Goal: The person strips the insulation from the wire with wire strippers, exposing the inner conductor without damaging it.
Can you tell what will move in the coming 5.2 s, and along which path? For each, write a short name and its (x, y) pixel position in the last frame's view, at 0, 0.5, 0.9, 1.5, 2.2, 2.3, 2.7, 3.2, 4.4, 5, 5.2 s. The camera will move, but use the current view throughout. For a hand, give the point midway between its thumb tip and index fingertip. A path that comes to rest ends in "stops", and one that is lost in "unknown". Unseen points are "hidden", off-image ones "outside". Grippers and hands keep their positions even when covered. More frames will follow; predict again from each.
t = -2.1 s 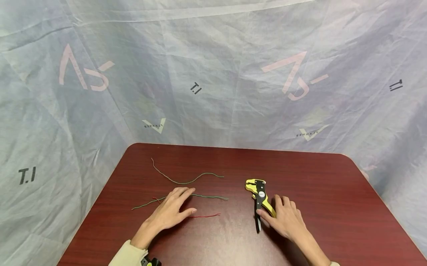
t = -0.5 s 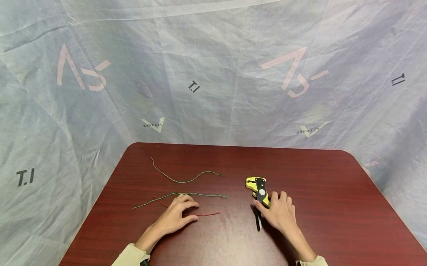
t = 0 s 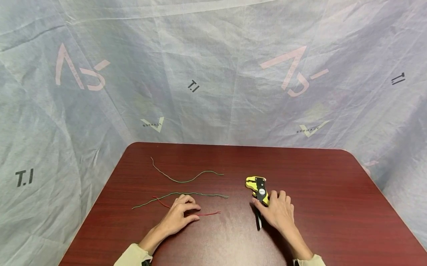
right hand: (263, 201) (262, 200) (262, 200) (264, 201) (264, 202) (264, 203) (265, 206) (271, 203) (266, 204) (265, 209) (260, 217)

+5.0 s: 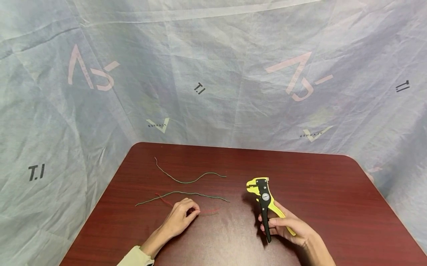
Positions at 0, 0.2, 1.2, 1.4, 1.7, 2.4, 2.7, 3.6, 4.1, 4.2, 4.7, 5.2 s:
yellow and black wire stripper: (266, 201) (263, 203) (260, 206) (259, 206) (257, 206) (254, 205) stops
red wire: (187, 209) (187, 209) (188, 207) (187, 205) (189, 204) (194, 197) (198, 196) (205, 195) stops
left hand: (200, 213) (200, 212) (200, 208) (199, 205) (202, 204) (209, 197) (213, 196) (221, 195) stops
right hand: (267, 212) (263, 219) (258, 219) (257, 219) (255, 219) (252, 218) (252, 219) (250, 225) (250, 226) stops

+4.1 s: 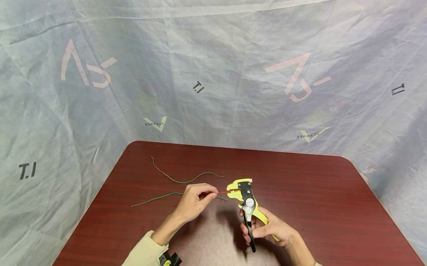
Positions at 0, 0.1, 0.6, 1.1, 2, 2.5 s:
right hand: (247, 227) (247, 227) (246, 228) (246, 229) (241, 234) (243, 232)

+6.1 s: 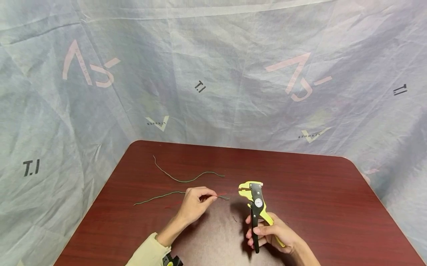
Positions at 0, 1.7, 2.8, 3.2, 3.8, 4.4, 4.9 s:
red wire: (200, 198) (190, 206) (189, 211) stops
left hand: (217, 199) (216, 210) (216, 215) (216, 215) (216, 215) (215, 211) (210, 201)
right hand: (252, 228) (259, 224) (259, 223) (258, 224) (258, 219) (257, 222) (258, 216)

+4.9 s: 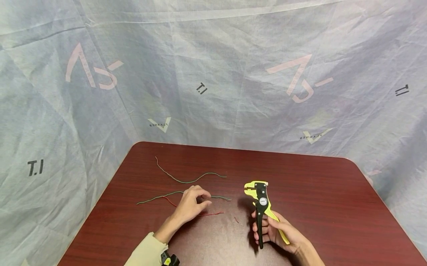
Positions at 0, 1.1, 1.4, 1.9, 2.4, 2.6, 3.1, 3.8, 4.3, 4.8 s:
left hand: (211, 202) (209, 194) (208, 195) (208, 195) (208, 195) (209, 195) (207, 195) (207, 195) (205, 193) (205, 191)
right hand: (260, 217) (258, 223) (258, 224) stops

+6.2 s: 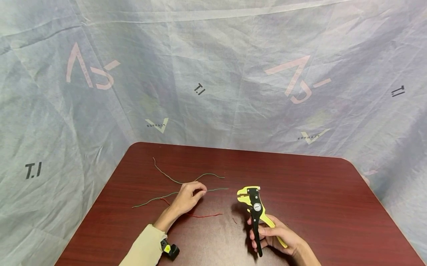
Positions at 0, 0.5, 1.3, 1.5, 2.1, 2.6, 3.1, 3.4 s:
yellow and black wire stripper: (257, 211) (257, 211) (251, 204) (249, 203) (248, 202) (247, 204) (246, 204) (244, 206)
left hand: (207, 193) (211, 193) (211, 190) (211, 190) (212, 188) (214, 191) (217, 193) (218, 194)
right hand: (255, 228) (254, 229) (248, 222) (246, 220) (244, 219) (242, 222) (242, 224) (241, 227)

